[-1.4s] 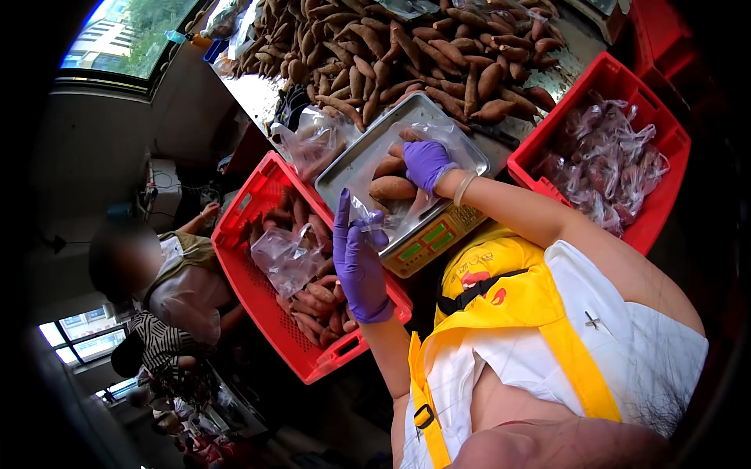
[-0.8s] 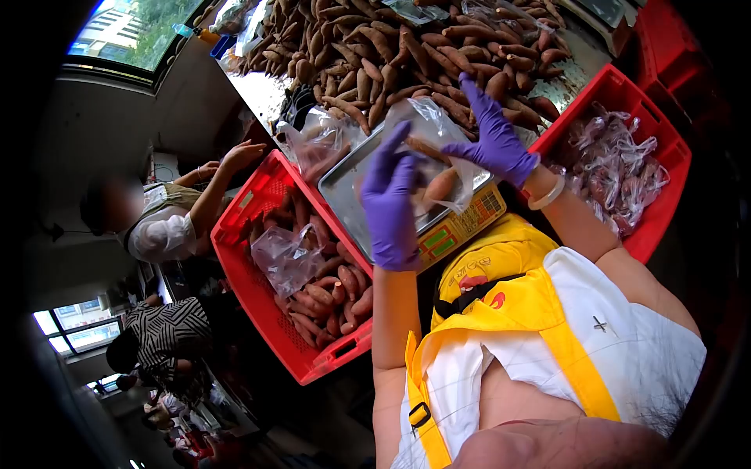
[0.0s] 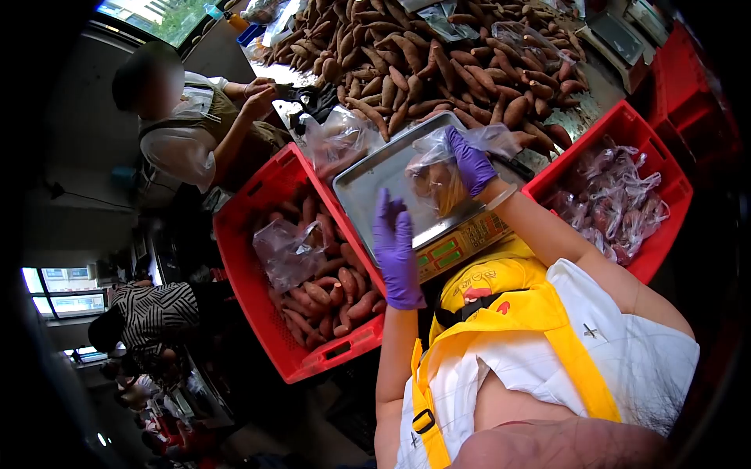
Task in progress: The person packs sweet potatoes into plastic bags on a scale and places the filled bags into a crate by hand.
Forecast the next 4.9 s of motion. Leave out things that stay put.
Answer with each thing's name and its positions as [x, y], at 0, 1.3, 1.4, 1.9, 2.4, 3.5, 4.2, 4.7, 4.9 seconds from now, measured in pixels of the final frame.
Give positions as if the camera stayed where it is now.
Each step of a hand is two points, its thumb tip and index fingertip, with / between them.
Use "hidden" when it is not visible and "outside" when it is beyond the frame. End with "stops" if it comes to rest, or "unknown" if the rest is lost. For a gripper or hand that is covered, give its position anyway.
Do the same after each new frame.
clear plastic bag of sweet potatoes: [444, 174] [466, 196] [466, 196] [434, 187] [423, 190] [438, 189] [439, 180] [427, 193] [416, 198]
slender sweet potato: hidden hidden hidden hidden hidden [490, 187] [490, 187] [442, 204] [441, 174]
left hand: [413, 214]/[389, 192] [447, 220]/[414, 182] [449, 220]/[412, 181] [381, 220]/[347, 206] [375, 219]/[334, 208] [370, 209]/[332, 189] [378, 209]/[389, 193] [379, 224]/[388, 204] [360, 226]/[356, 208]
right hand: [450, 125]/[433, 131] [471, 141]/[451, 156] [471, 140]/[451, 155] [422, 145]/[414, 150] [462, 197]/[468, 138] [501, 156]/[478, 152] [481, 152]/[474, 133] [436, 207]/[439, 187] [452, 194]/[438, 173]

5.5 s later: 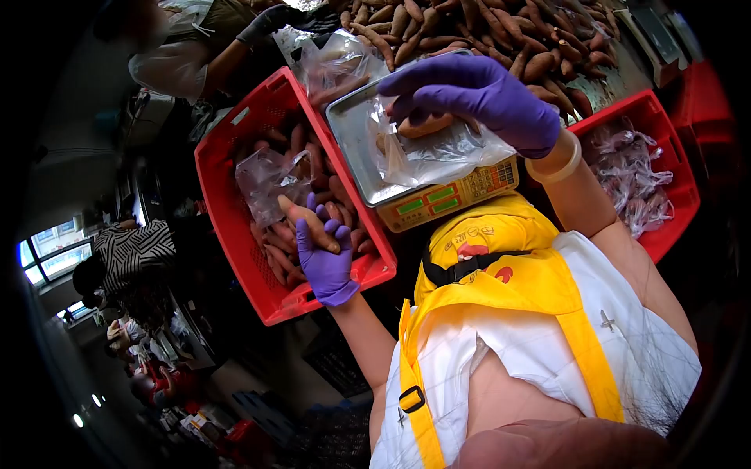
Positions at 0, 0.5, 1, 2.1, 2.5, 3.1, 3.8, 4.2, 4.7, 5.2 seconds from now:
clear plastic bag of sweet potatoes: [437, 143] [437, 143] [437, 143] [436, 109] [438, 119] [428, 125] stops
slender sweet potato: [309, 224] [316, 253] hidden hidden hidden hidden hidden hidden hidden hidden
long tapered sweet potato: [425, 123] [425, 123] [425, 123] [432, 120] [444, 113] [353, 133] [282, 227] hidden hidden hidden
large reddish sweet potato: hidden hidden hidden hidden hidden hidden hidden [270, 228] [333, 200] [521, 60]
left hand: [300, 227]/[313, 201] [310, 249]/[313, 245] [230, 274]/[220, 285] [413, 142]/[415, 120] [414, 125]/[399, 100] [369, 189]/[323, 174] [286, 218]/[281, 226] [267, 229]/[264, 225] [237, 231]/[224, 198] [465, 164]/[402, 98]
right hand: [421, 106]/[389, 87] [522, 72]/[495, 64] [535, 63]/[513, 40] [454, 105]/[455, 96] [478, 116]/[449, 91] [356, 140]/[340, 127] [363, 183]/[351, 180] [326, 182]/[316, 174] [343, 206]/[335, 213] [498, 106]/[457, 31]

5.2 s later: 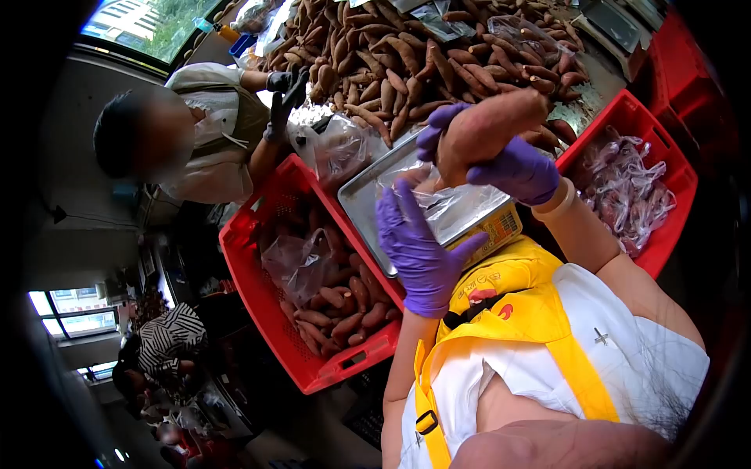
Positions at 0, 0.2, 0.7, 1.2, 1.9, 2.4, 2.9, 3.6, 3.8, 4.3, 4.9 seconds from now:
clear plastic bag of sweet potatoes: [440, 197] [430, 176] [414, 194] [440, 184] [440, 184] [430, 179] [445, 184] [417, 200] [410, 207] [404, 201] [405, 192]
large reddish sweet potato: [487, 131] [473, 202] [420, 188] [434, 169] [434, 169] [433, 171] [441, 176] [342, 257] [327, 300] hidden hidden
left hand: [462, 230]/[398, 188] [407, 215]/[396, 203] [371, 238]/[358, 214] [263, 356]/[250, 343] [475, 215]/[473, 190] [417, 200]/[408, 200] [443, 194]/[425, 184] [349, 278]/[341, 278] [334, 306]/[321, 311] [309, 213]/[298, 210] [291, 229]/[293, 221]
right hand: [472, 184]/[430, 121] [467, 238]/[429, 193] [422, 201]/[407, 189] [531, 131]/[509, 117] [487, 155]/[505, 122] [459, 187]/[476, 127] [479, 157]/[468, 144] [486, 143]/[470, 130] [475, 147]/[460, 136] [470, 152]/[458, 142] [458, 133]/[447, 126]

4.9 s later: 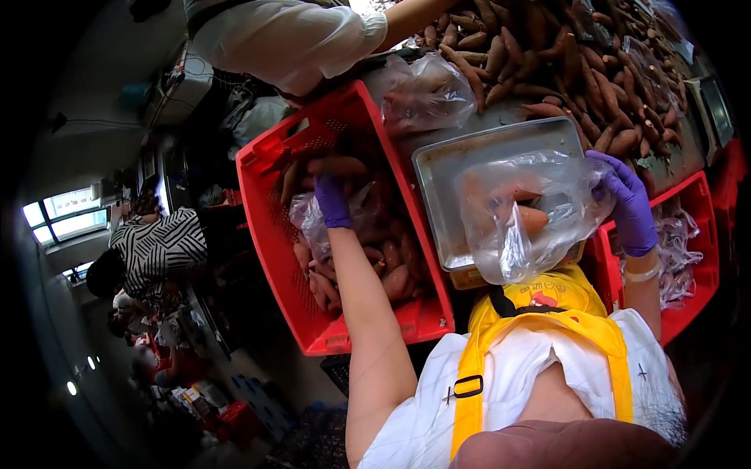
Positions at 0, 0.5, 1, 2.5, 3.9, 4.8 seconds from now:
clear plastic bag of sweet potatoes: [528, 211] [555, 236] [622, 250] [583, 288] [521, 235] [577, 302]
thick brown sweet potato: [337, 168] [426, 249] [554, 190] hidden hidden hidden
left hand: [333, 169]/[335, 159] [436, 273]/[441, 199] [567, 199]/[568, 185] [543, 269]/[565, 247] [459, 213]/[458, 184] [594, 289]/[634, 263]
right hand: [606, 175]/[592, 155] [605, 198]/[588, 173] [640, 246]/[634, 197] [601, 236]/[593, 225] [562, 258]/[558, 255] [545, 282]/[567, 246]

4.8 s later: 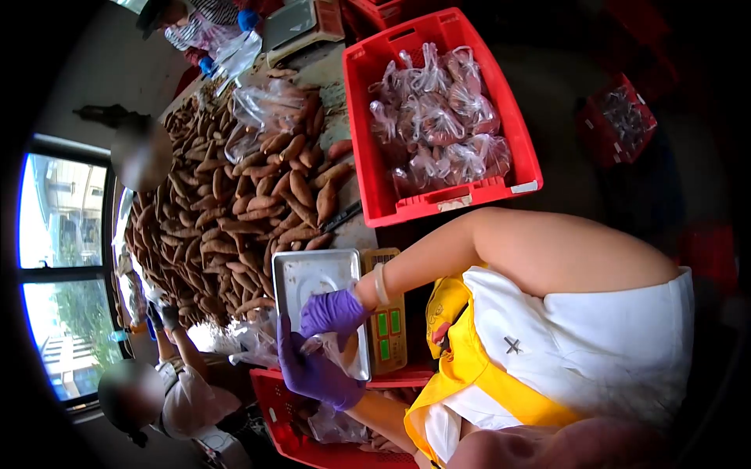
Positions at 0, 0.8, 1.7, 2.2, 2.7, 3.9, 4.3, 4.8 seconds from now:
clear plastic bag of sweet potatoes: [334, 342] [496, 53] [463, 81] [465, 86] [461, 51] [473, 101] stops
knotted bag of sweet potatoes: [437, 123] [437, 123] [437, 123] [429, 118] [426, 115] [422, 113] [423, 112] [425, 108]
left hand: [303, 346]/[271, 326] [447, 142]/[435, 124] [456, 116]/[453, 109] [442, 115]/[438, 124] [464, 103]/[453, 103] [401, 122]/[394, 118] [417, 116]/[414, 113] [417, 122]/[413, 117]
right hand: [337, 349]/[301, 338] [518, 53]/[506, 51] [478, 87]/[483, 76] [467, 100]/[468, 88] [476, 56]/[476, 45] [433, 114]/[434, 112] stops

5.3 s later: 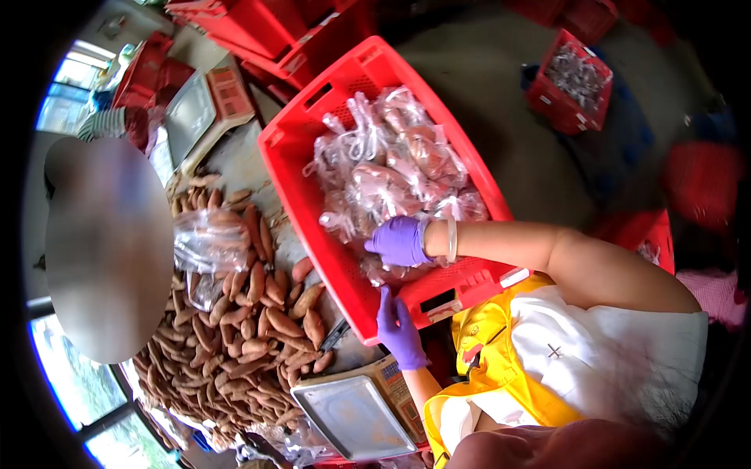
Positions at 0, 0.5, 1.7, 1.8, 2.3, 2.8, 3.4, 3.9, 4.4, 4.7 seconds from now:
clear bag of slim sweet potatoes: [211, 240] [211, 240] [287, 444] [324, 450] [366, 458] [363, 458] [364, 456] [360, 465] [369, 455] [365, 454]
left hand: [400, 303]/[385, 290] [408, 439]/[394, 432] outside [320, 453]/[302, 463] outside outside outside outside outside outside
right hand: [384, 256]/[379, 247] [310, 337]/[289, 299] [245, 448]/[245, 446] [292, 468]/[285, 464] [341, 455]/[333, 450] [342, 457]/[338, 452] [352, 455]/[345, 448] [341, 464]/[325, 466] [372, 451]/[362, 449] [362, 455]/[353, 452]

